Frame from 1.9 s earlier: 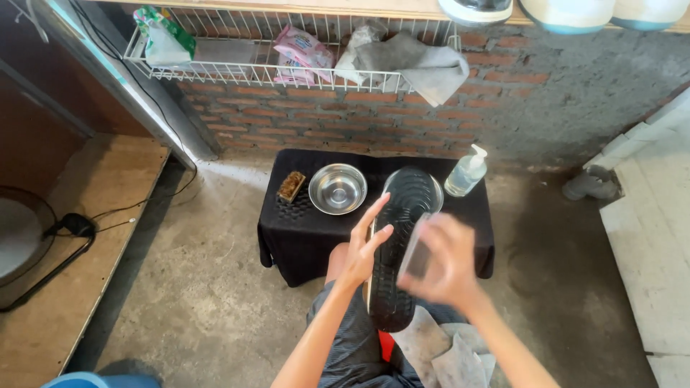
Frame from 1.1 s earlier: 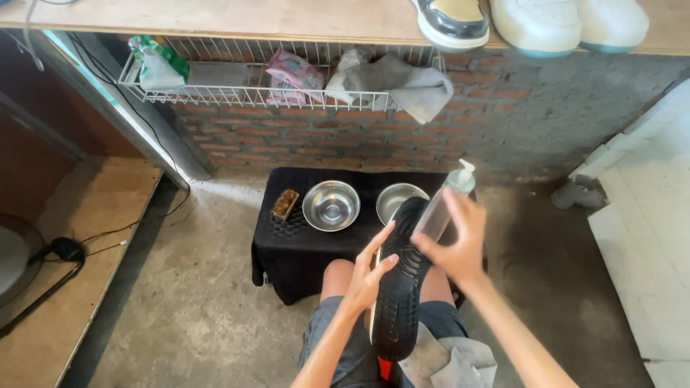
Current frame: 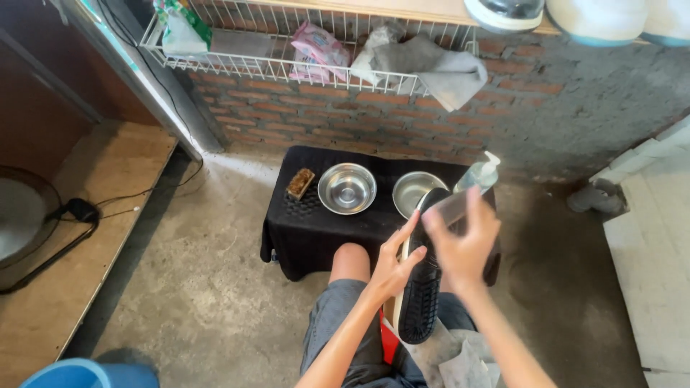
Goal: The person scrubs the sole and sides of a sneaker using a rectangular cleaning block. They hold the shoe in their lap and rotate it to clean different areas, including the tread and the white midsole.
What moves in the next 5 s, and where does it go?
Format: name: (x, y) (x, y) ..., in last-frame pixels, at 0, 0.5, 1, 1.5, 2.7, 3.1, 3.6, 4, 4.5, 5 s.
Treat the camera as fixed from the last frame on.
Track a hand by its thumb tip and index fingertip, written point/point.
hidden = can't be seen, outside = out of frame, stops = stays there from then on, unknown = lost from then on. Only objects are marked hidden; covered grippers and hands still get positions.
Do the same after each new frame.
black, white and gold sneaker: (418, 269) (418, 271) (422, 268) (416, 260) (414, 256) (413, 257) (411, 249) (407, 245) (403, 240) (410, 237)
rectangular dark cleaning brush block: (451, 209) (431, 220) (465, 189) (411, 219) (465, 188) (467, 190) (437, 233) (430, 243) (419, 246) (448, 215)
left hand: (426, 248)/(418, 211) (419, 245)/(413, 207) (420, 245)/(414, 206) (407, 237)/(407, 193) (408, 234)/(398, 193) (408, 232)/(399, 194) (402, 225)/(391, 187) (398, 221)/(386, 185) (398, 217)/(386, 179) (401, 216)/(389, 178)
right hand: (425, 214)/(468, 190) (402, 231)/(441, 189) (437, 193)/(475, 169) (388, 245)/(420, 188) (438, 203)/(483, 163) (445, 206)/(483, 164) (413, 256)/(452, 202) (405, 267)/(441, 214) (395, 274)/(415, 216) (423, 235)/(461, 188)

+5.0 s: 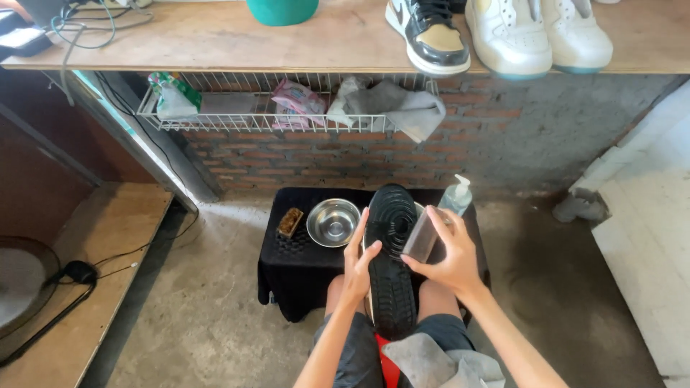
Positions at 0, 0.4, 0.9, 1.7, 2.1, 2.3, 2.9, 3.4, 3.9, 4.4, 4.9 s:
black, white and gold sneaker: (391, 262) (392, 264) (396, 267) (392, 275) (393, 273) (395, 273) (394, 270) (392, 264) (389, 260) (392, 255) (385, 248)
rectangular dark cleaning brush block: (422, 237) (418, 246) (392, 278) (395, 262) (393, 258) (397, 247) (411, 255) (405, 267) (401, 296) (415, 268) (398, 312)
left hand: (380, 243)/(366, 208) (381, 243)/(368, 212) (383, 244)/(374, 215) (376, 243)/(370, 214) (375, 241)/(371, 214) (379, 239)/(376, 212) (380, 240)/(373, 212) (377, 237)/(369, 210) (374, 233)/(366, 207) (377, 227)/(369, 201) (369, 218)/(361, 195)
right hand: (403, 258)/(429, 210) (402, 266)/(429, 217) (376, 311)/(386, 249) (378, 292)/(388, 234) (373, 289)/(385, 229) (372, 275)/(397, 217) (398, 285)/(413, 224) (386, 290)/(413, 235) (388, 324)/(399, 267) (397, 295)/(416, 241) (383, 341)/(390, 286)

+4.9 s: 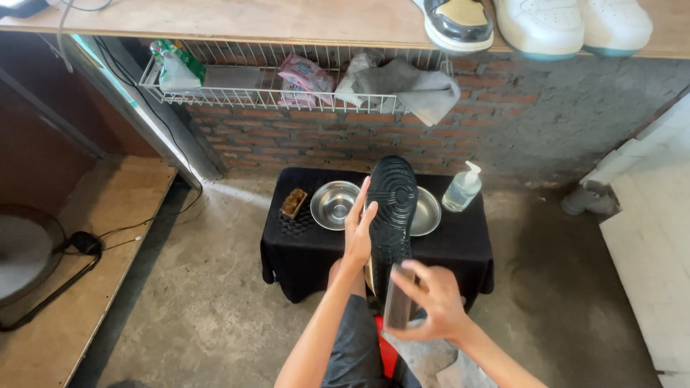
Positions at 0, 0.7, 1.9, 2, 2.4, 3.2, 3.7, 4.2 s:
black, white and gold sneaker: (390, 235) (391, 236) (400, 263) (396, 259) (393, 248) (385, 250) (389, 252) (394, 246)
rectangular dark cleaning brush block: (400, 300) (392, 286) (440, 192) (438, 196) (437, 221) (424, 248) (445, 219) (447, 216)
left hand: (376, 203)/(368, 179) (377, 213)/(371, 190) (405, 255)/(394, 218) (407, 255)/(393, 215) (411, 252)/(399, 208) (408, 270)/(413, 218) (423, 263)/(412, 220) (426, 257)/(414, 213)
right hand: (383, 327)/(394, 273) (378, 315)/(383, 261) (420, 209)/(446, 164) (419, 213)/(446, 170) (416, 242)/(444, 192) (407, 277)/(418, 220) (428, 241)/(447, 190) (427, 235)/(456, 184)

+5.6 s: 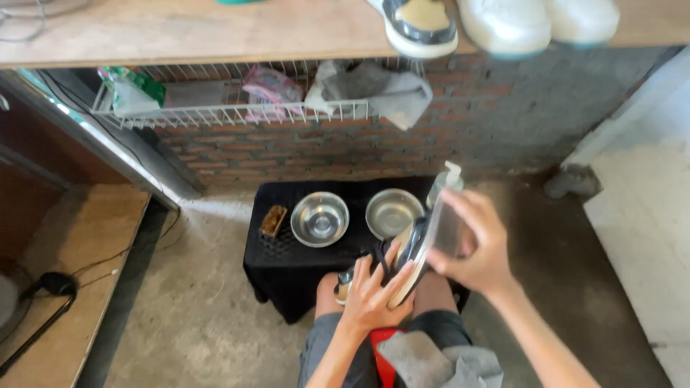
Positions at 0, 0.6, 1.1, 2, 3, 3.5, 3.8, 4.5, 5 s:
black, white and gold sneaker: (397, 267) (399, 265) (398, 267) (397, 251) (390, 273) (376, 289) (386, 290) (362, 257) (365, 260)
rectangular dark cleaning brush block: (446, 227) (450, 222) (445, 197) (431, 243) (427, 287) (419, 309) (429, 314) (407, 304) (421, 294)
left hand: (410, 287)/(413, 264) (415, 291)/(420, 272) (411, 290)/(418, 274) (415, 290)/(382, 233) (375, 231)/(379, 214) (374, 246)/(384, 230) (380, 246)/(382, 227) (356, 228)/(346, 209) (349, 231)/(330, 206)
right hand: (428, 253)/(444, 193) (434, 242)/(436, 194) (433, 203)/(428, 189) (403, 252)/(429, 218) (392, 304)/(420, 270) (387, 331)/(409, 296) (403, 342)/(414, 303) (388, 350)/(390, 278) (432, 307)/(422, 270)

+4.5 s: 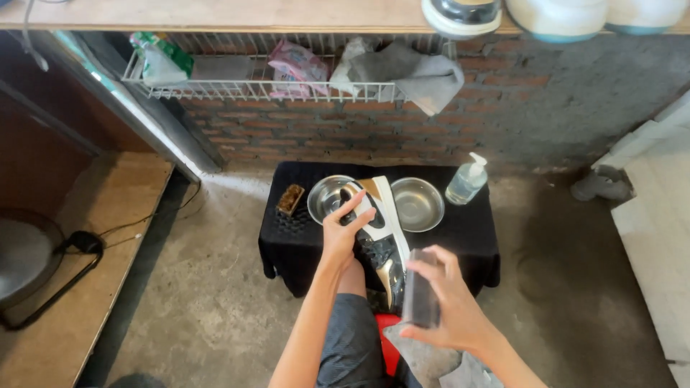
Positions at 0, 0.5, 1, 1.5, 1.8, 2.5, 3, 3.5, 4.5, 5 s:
black, white and gold sneaker: (379, 239) (382, 243) (393, 263) (387, 267) (385, 262) (378, 260) (370, 255) (367, 250) (381, 245) (383, 237)
rectangular dark cleaning brush block: (422, 289) (437, 281) (420, 251) (446, 200) (426, 251) (447, 227) (417, 199) (426, 185) (410, 229) (419, 202)
left hand: (376, 210)/(367, 191) (369, 213)/(352, 187) (389, 236)/(374, 202) (384, 230)/(371, 199) (376, 232)/(366, 204) (390, 243)/(369, 191) (381, 233)/(356, 189) (376, 220)/(353, 183) (391, 204)/(390, 182) (392, 200)/(392, 180)
right hand: (399, 331)/(406, 262) (447, 294)/(440, 258) (400, 281)/(413, 227) (424, 216)/(444, 177) (445, 240)/(418, 233) (437, 227)/(449, 207) (402, 211)/(419, 185) (407, 191)/(438, 170) (405, 255)/(396, 207) (408, 232)/(411, 180)

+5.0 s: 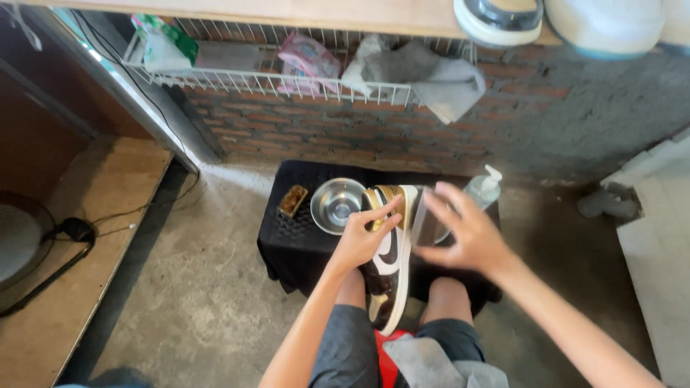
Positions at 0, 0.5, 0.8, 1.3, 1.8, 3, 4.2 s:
black, white and gold sneaker: (389, 257) (387, 232) (390, 230) (387, 225) (391, 229) (384, 226) (409, 267)
rectangular dark cleaning brush block: (429, 221) (409, 279) (412, 285) (407, 284) (417, 269) (413, 280) (460, 221)
left hand: (402, 218)/(403, 196) (399, 208)/(399, 185) (395, 205)/(397, 184) (393, 200)/(394, 179) (397, 193)/(394, 170) (388, 195)/(387, 169) (423, 268)/(405, 199)
right hand: (415, 251)/(422, 197) (408, 304)/(396, 262) (410, 315)/(399, 269) (408, 312)/(397, 269) (405, 301)/(414, 244) (407, 310)/(410, 257) (437, 262)/(456, 187)

